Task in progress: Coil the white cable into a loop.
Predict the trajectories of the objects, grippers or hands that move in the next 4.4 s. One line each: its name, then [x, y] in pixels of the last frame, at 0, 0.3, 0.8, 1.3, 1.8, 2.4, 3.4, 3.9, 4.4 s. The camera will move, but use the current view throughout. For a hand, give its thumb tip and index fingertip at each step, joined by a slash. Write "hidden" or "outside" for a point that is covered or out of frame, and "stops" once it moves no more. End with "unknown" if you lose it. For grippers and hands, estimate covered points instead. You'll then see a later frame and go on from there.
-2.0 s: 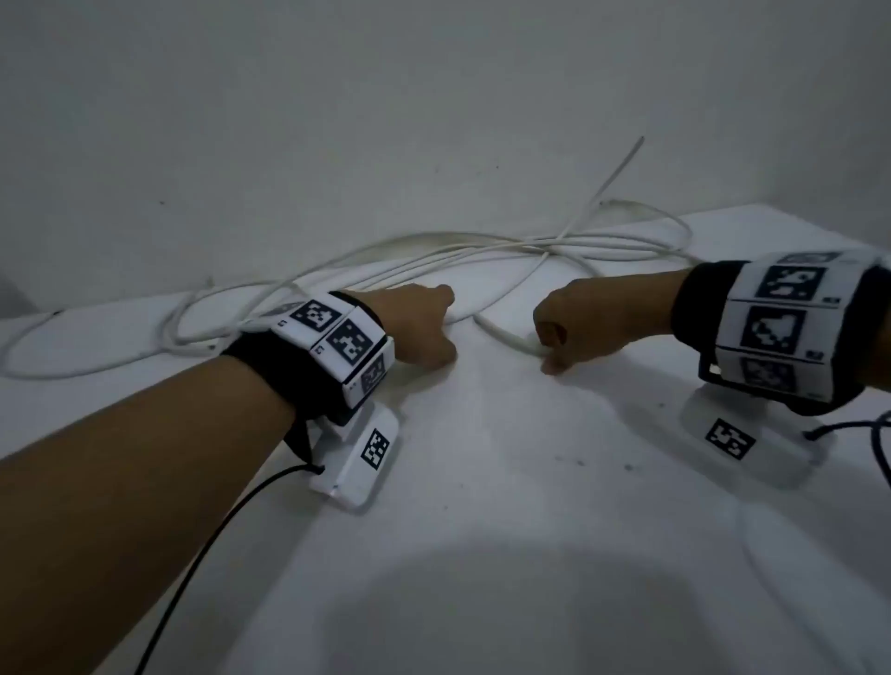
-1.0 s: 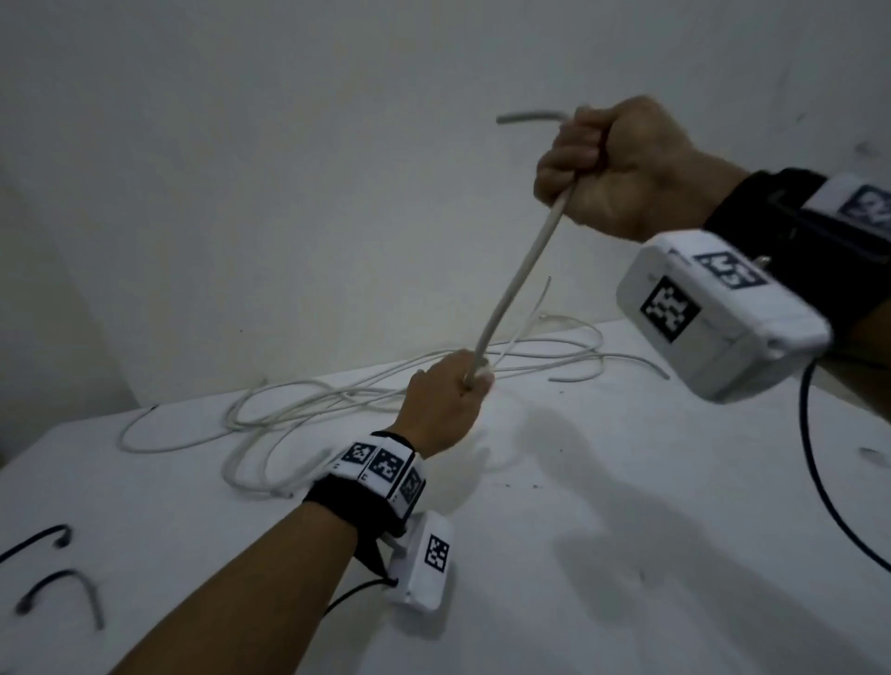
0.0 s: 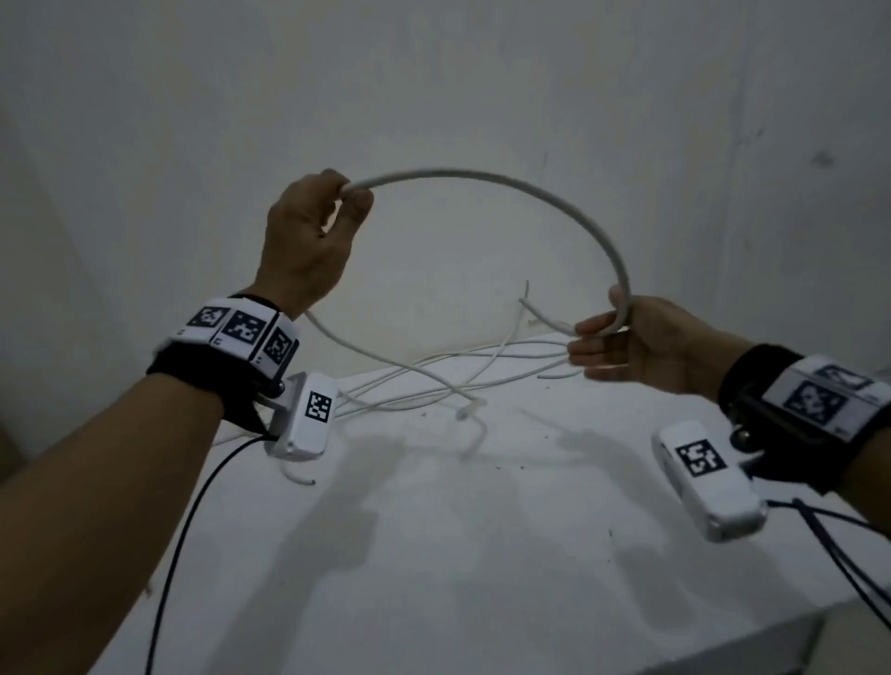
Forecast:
thick white cable: [445, 173] [451, 132] [444, 176] [356, 244] [375, 334] [428, 404] [448, 437] [475, 443] [448, 409]
left hand: [360, 183]/[349, 213] [370, 161]/[364, 205] [374, 196]/[380, 224] [307, 201]/[323, 223] [293, 265]/[303, 284] [393, 333]/[396, 365] [445, 357]/[420, 292] [436, 349]/[410, 381] [395, 329]/[386, 352]
right hand: [607, 303]/[584, 334] [622, 266]/[543, 353] [540, 229]/[507, 263] [388, 333]/[387, 382] [515, 384]/[525, 370] [532, 326]/[505, 323] [492, 333]/[474, 351] [486, 321]/[469, 341] [488, 320]/[486, 306]

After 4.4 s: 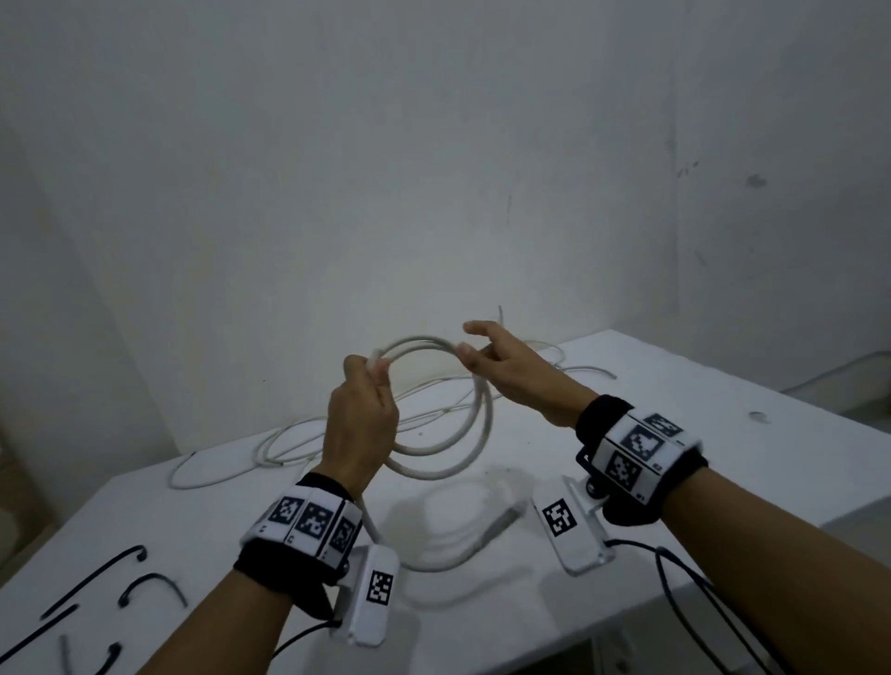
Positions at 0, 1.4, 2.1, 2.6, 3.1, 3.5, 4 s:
thick white cable: [432, 415] [444, 446] [462, 468] [464, 468] [460, 469] [463, 480] [455, 497]
left hand: [385, 354]/[379, 373] [392, 399]/[395, 416] [412, 411]/[420, 426] [415, 406]/[413, 428] [407, 406]/[408, 425] [415, 420]/[416, 437] [416, 422]/[409, 444]
right hand: [457, 341]/[457, 330] [486, 396]/[457, 414] [479, 404]/[479, 448] [481, 424]/[495, 433] [509, 415]/[490, 436] [544, 389]/[482, 437] [472, 434]/[499, 416]

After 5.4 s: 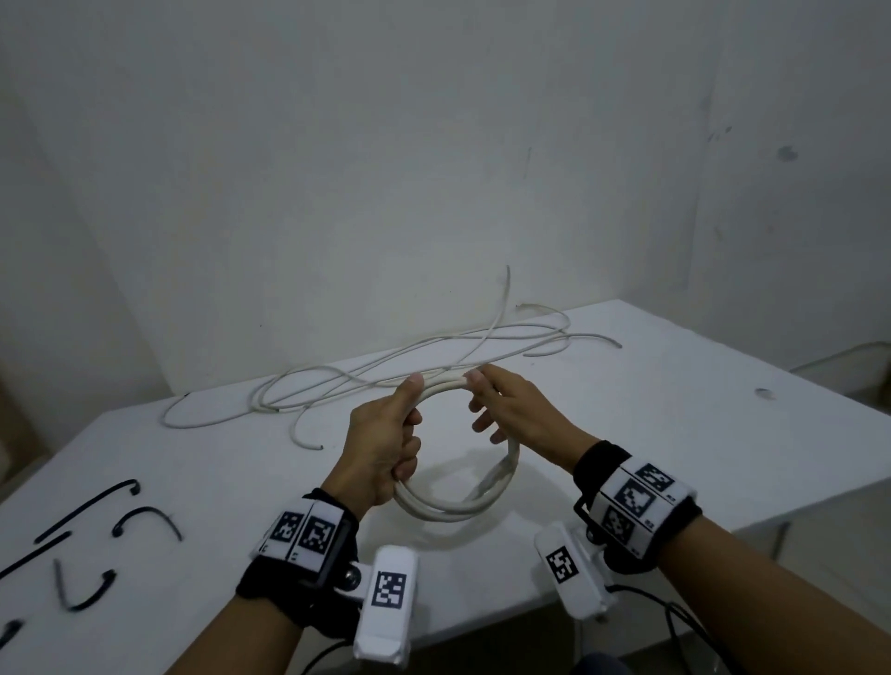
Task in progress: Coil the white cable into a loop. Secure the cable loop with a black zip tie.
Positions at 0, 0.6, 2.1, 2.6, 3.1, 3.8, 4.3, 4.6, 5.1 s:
thick white cable: [454, 450] [420, 472] [38, 492] [104, 473] [361, 431] [402, 418] [445, 421] [453, 438] [453, 448]
black zip tie: [148, 509] [148, 509] [97, 520] [192, 516] [456, 467] [515, 505] [451, 438] [449, 372] [447, 381]
left hand: [422, 371]/[415, 415] [415, 382]/[412, 415] outside [51, 414]/[40, 425] [336, 373]/[328, 379] [384, 362]/[378, 365] [429, 357]/[423, 362] [438, 366]/[441, 379] [442, 362]/[461, 362]
right hand: [467, 368]/[460, 387] [425, 395]/[441, 416] [195, 530]/[166, 530] [243, 555]/[266, 527] [481, 485]/[496, 489] [528, 446]/[525, 452] [478, 464]/[485, 480] [463, 403]/[466, 418] [462, 400]/[445, 409]

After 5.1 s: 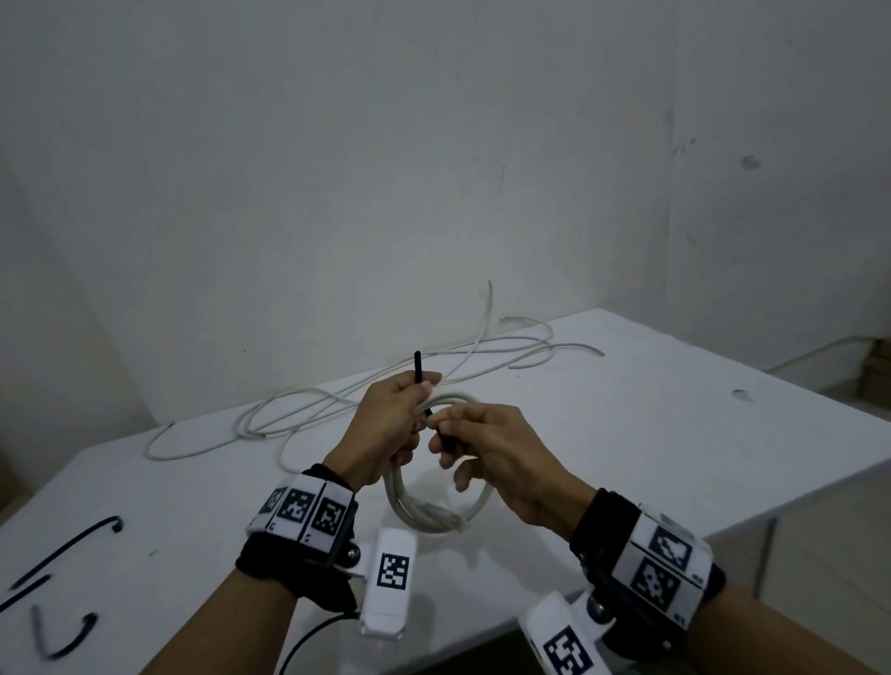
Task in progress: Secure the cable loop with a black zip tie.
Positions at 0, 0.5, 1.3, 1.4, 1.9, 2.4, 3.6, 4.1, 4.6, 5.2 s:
thick white cable: [437, 466] [436, 459] [442, 461] [441, 464] [453, 479] [452, 482] [482, 481] [472, 507] [400, 488] [290, 566]
black zip tie: [423, 401] [441, 397] [459, 409] [460, 413] [465, 414] [473, 426] [482, 371] [467, 396] [355, 391] [260, 490]
left hand: [423, 381]/[441, 380] [431, 378]/[454, 385] [454, 383]/[475, 398] [456, 389]/[475, 405] [454, 400]/[465, 424] [465, 399]/[478, 428] [479, 387]/[496, 401] [464, 407]/[478, 437] [368, 417]/[365, 426] [260, 530]/[258, 497]
right hand: [442, 418]/[426, 427] [451, 383]/[445, 391] [463, 389]/[457, 404] [462, 393]/[464, 400] [467, 385]/[470, 394] [462, 398]/[462, 404] [476, 331]/[489, 336] [459, 342]/[461, 359] [432, 442]/[427, 433] [327, 520]/[335, 506]

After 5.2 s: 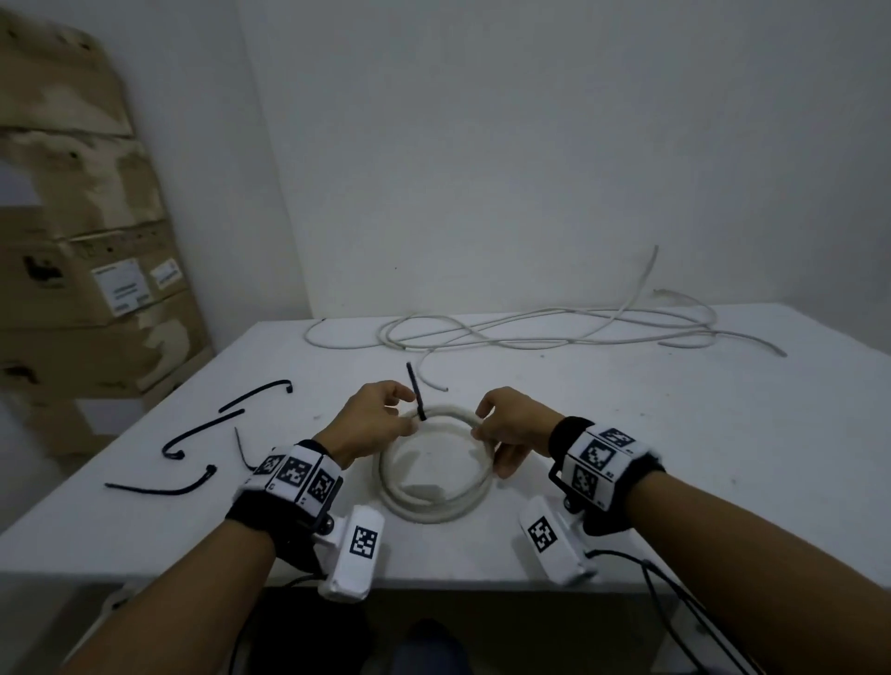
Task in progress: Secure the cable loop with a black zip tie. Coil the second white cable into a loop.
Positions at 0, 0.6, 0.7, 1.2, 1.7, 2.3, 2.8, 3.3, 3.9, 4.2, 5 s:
thick white cable: [434, 463] [444, 457] [463, 444] [519, 411] [526, 414] stops
black zip tie: [416, 391] [419, 399] [452, 387] [527, 361] stops
thin white cable: [550, 323] [550, 323] [550, 323] [550, 323] [550, 323] [552, 288] [602, 126] [681, 163] [609, 318] [621, 304] [604, 359]
left hand: [417, 425]/[416, 396] [441, 499]/[452, 467] [446, 473]/[462, 444] [475, 431]/[503, 402] [480, 340]/[481, 332] [521, 306]/[515, 263] [585, 122]/[585, 141] [619, 202]/[630, 230] [560, 266]/[581, 270] [566, 251]/[600, 265] [605, 280]/[606, 293]
right hand: [476, 434]/[480, 425] [485, 452]/[494, 449] [502, 447]/[516, 445] [538, 435]/[555, 417] [576, 325]/[566, 321] [594, 277]/[583, 280] [692, 264]/[709, 282] [812, 201]/[797, 223] [672, 359]/[655, 376] [678, 345]/[661, 355] [621, 297]/[608, 311]

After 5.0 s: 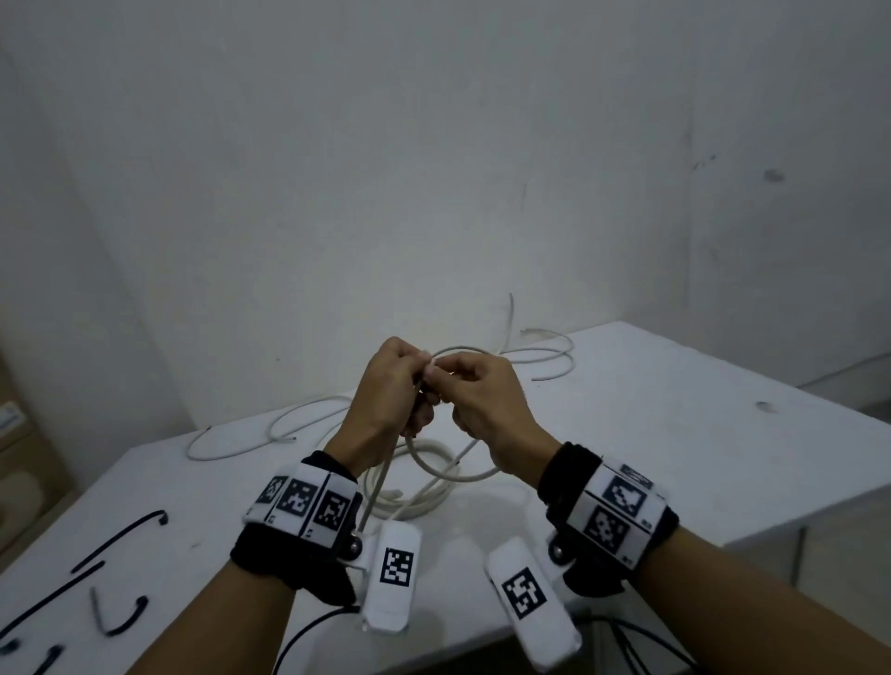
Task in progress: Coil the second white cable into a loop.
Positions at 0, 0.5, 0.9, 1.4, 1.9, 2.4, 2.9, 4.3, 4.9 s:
thin white cable: [452, 415] [451, 420] [464, 418] [481, 401] [448, 409] [421, 355] [399, 392] [460, 438] [461, 441]
left hand: [420, 352]/[421, 364] [412, 369]/[414, 380] [415, 379]/[418, 390] [418, 376]/[422, 388] [403, 376]/[413, 376] [366, 339]/[372, 335] [339, 390]/[340, 382] [409, 385]/[431, 401] [414, 384]/[430, 403]
right hand: [429, 366]/[423, 380] [451, 374]/[447, 383] [462, 369]/[460, 367] [455, 347]/[455, 355] [426, 387]/[423, 391] [419, 469]/[396, 521] [453, 411]/[471, 366] [448, 389]/[447, 371] [448, 374]/[456, 387]

